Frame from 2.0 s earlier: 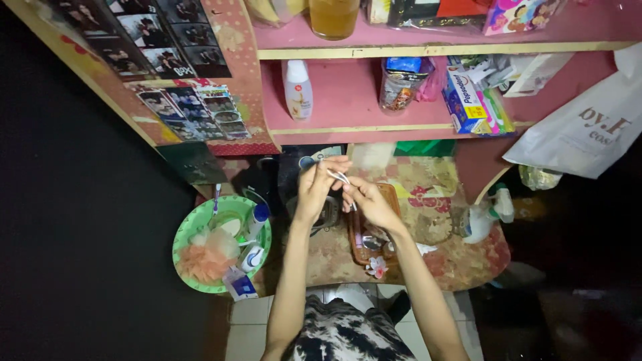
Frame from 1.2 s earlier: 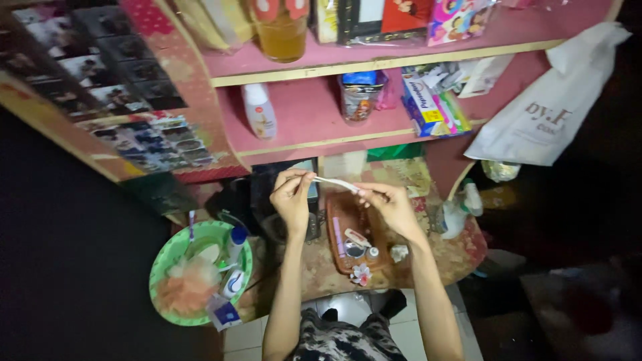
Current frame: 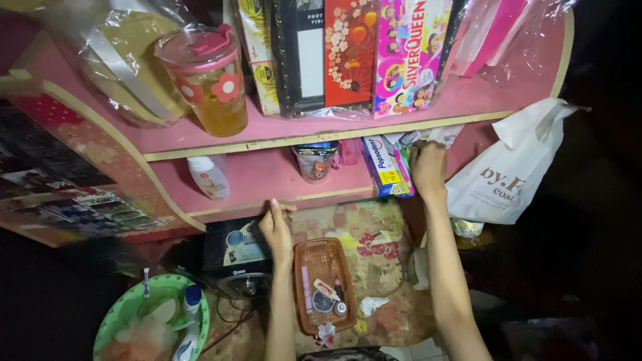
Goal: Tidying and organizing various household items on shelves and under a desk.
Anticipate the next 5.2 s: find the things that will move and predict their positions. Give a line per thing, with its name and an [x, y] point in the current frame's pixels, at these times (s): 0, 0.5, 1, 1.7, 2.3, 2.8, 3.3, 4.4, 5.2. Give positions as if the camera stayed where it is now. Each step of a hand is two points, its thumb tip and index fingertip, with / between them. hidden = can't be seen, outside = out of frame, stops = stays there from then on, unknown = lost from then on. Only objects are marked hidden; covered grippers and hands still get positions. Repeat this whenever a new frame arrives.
long pink cosmetic tube: [306, 288] [306, 288] [306, 288] [306, 288] [301, 264] [295, 263] [252, 259] [264, 268] [250, 270]
cream tube with red label: [325, 289] [325, 289] [325, 289] [301, 263] [305, 254] [298, 250] [255, 253] [270, 268] [257, 272]
dark lip gloss with pink cap: [339, 288] [339, 288] [339, 288] [339, 288] [339, 288] [339, 288] [339, 288] [292, 240] [276, 240]
left hand: [273, 202]/[292, 210] [272, 208]/[289, 215] [280, 258]/[295, 248] [289, 275]/[294, 269] [278, 280]/[284, 269] [291, 265]/[294, 263] [264, 245]/[271, 249] [281, 252]/[286, 242] [268, 252]/[270, 246]
right hand: [415, 147]/[414, 144] [434, 163]/[438, 151] [325, 279]/[318, 270] [305, 255]/[305, 246] [296, 271]/[309, 264] [299, 262]/[298, 257] [311, 252]/[311, 261] [318, 237]/[331, 242] [343, 227]/[344, 228]

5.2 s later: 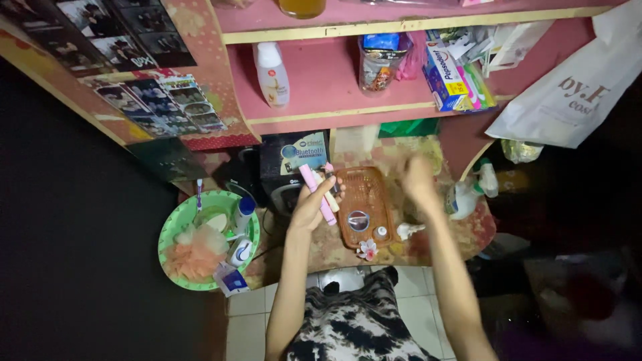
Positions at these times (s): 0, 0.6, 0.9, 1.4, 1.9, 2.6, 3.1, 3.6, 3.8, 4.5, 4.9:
long pink cosmetic tube: [317, 195] [299, 194] [302, 193] [302, 189] [301, 187] [306, 182] [324, 178] [327, 185] [323, 187] [415, 197] [526, 206]
cream tube with red label: [327, 195] [311, 194] [315, 194] [314, 191] [314, 190] [319, 185] [337, 187] [339, 196] [336, 197] [419, 216] [518, 226]
dark lip gloss with pink cap: [330, 174] [311, 171] [315, 171] [316, 168] [315, 167] [320, 163] [329, 166] [333, 171] [329, 172] [409, 186] [500, 200]
small orange and white dropper bottle: [380, 233] [380, 233] [380, 233] [380, 233] [380, 233] [380, 233] [380, 233] [380, 233] [395, 225] [452, 199] [578, 213]
left hand: [333, 180]/[333, 174] [312, 177]/[313, 172] [316, 176]/[317, 171] [316, 174]/[317, 168] [316, 171]/[316, 167] [321, 168]/[322, 162] [342, 171]/[338, 163] [348, 176]/[340, 167] [345, 176]/[337, 171] [427, 189]/[439, 190] [535, 208]/[529, 200]
right hand: [402, 163]/[403, 165] [409, 36]/[410, 35] [405, 29]/[405, 32] [403, 32]/[405, 30] [413, 29]/[415, 25] [389, 42]/[391, 41] [372, 233]/[362, 215] [382, 218]/[374, 209] [383, 225]/[380, 222] [451, 177]/[443, 175] [566, 212]/[558, 200]

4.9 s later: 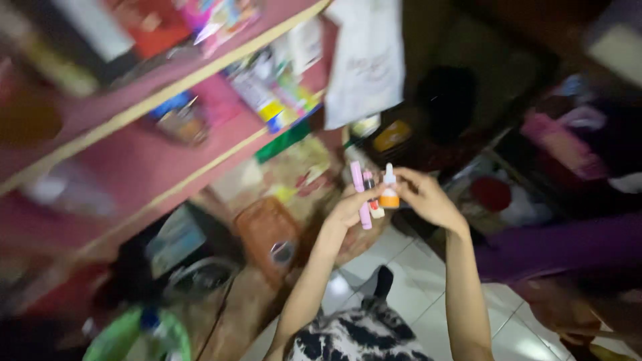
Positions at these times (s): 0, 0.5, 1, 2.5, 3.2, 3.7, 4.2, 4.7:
long pink cosmetic tube: [360, 195] [488, 192] [533, 202] [581, 216] [580, 224] [549, 207] [547, 205] [550, 183]
cream tube with red label: [375, 207] [500, 207] [535, 219] [582, 232] [590, 238] [552, 221] [551, 219] [555, 197]
dark lip gloss with pink cap: [368, 180] [503, 180] [553, 196] [607, 214] [629, 234] hidden hidden hidden
small orange and white dropper bottle: [389, 191] [551, 202] outside hidden hidden hidden hidden hidden
left hand: [380, 186]/[376, 179] [520, 190]/[519, 187] [567, 210]/[556, 207] [611, 226]/[602, 224] [616, 230]/[619, 231] [579, 208]/[578, 213] [577, 205]/[576, 210] [579, 179]/[575, 182]
right hand: [395, 184]/[389, 174] [544, 204]/[544, 193] outside outside [618, 240]/[625, 237] outside outside [625, 197]/outside

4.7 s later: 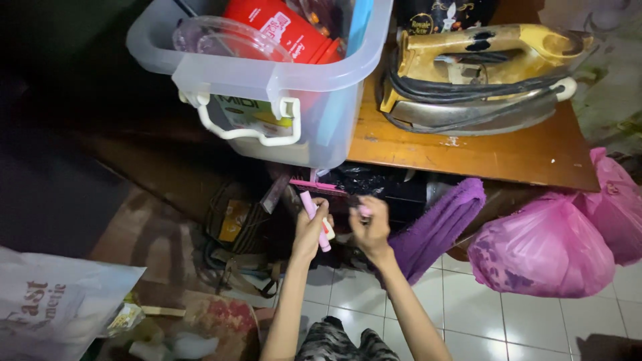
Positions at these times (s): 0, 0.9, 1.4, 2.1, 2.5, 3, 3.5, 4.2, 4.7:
long pink cosmetic tube: [315, 221] [284, 232] [259, 228] [259, 228] [281, 222] [310, 176] hidden hidden hidden
cream tube with red label: [327, 229] [294, 233] [290, 176] [284, 177] [281, 177] [281, 177] hidden hidden hidden
left hand: [327, 204]/[329, 205] [284, 211]/[298, 212] [265, 210]/[264, 195] [254, 222]/[260, 217] [290, 229]/[289, 214] [291, 220]/[282, 203] [299, 222]/[291, 191] [303, 217]/[293, 188] [327, 211]/[317, 176]
right hand: [354, 206]/[364, 201] [297, 223]/[294, 211] [295, 183]/[294, 172] [293, 180]/[288, 167] [288, 212]/[286, 199] [321, 173]/[328, 166] [295, 186]/[293, 174] [338, 197]/[338, 184] [338, 205]/[335, 187]

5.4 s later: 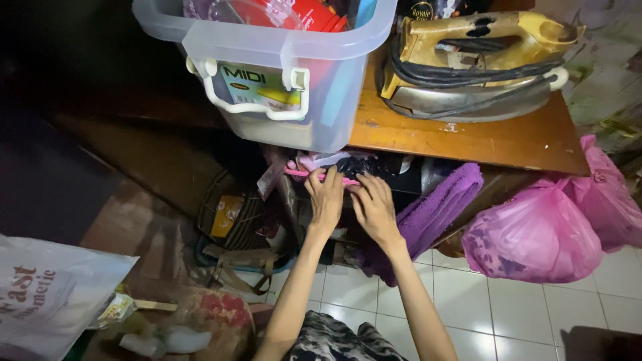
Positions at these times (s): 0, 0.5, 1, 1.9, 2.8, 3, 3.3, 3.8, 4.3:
pink plastic basket: [336, 179] [326, 181] [327, 182] [333, 182] [327, 178] [326, 177] [323, 180] [324, 179] [327, 177]
clear plastic package: [436, 175] [436, 175] [436, 175] [434, 180] [410, 179] stops
right hand: [354, 198]/[352, 187] [339, 146]/[345, 145] [333, 144]/[336, 139] [432, 195]/[440, 194] [442, 145]/[450, 141] [448, 147]/[458, 141] [476, 176]/[488, 165] [435, 149]/[449, 134] [382, 215]/[380, 194]

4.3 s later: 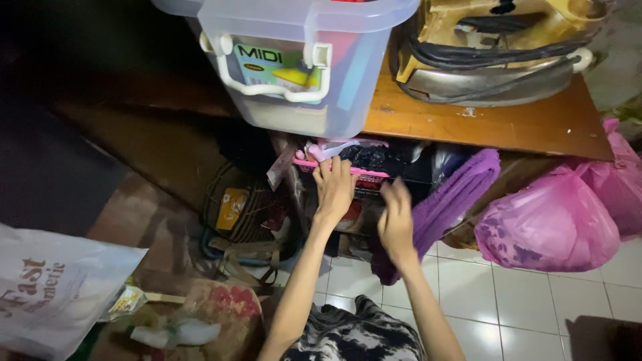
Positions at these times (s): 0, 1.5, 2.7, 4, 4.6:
pink plastic basket: [343, 170] [341, 171] [337, 207] [332, 205] [326, 193]
left hand: [358, 177]/[349, 165] [355, 174]/[343, 159] [339, 218]/[341, 205] [343, 217]/[335, 200] [342, 210]/[336, 192]
right hand: [391, 209]/[390, 188] [385, 207]/[386, 201] [363, 224]/[361, 214] [308, 179]/[312, 156] [336, 188]/[335, 178]

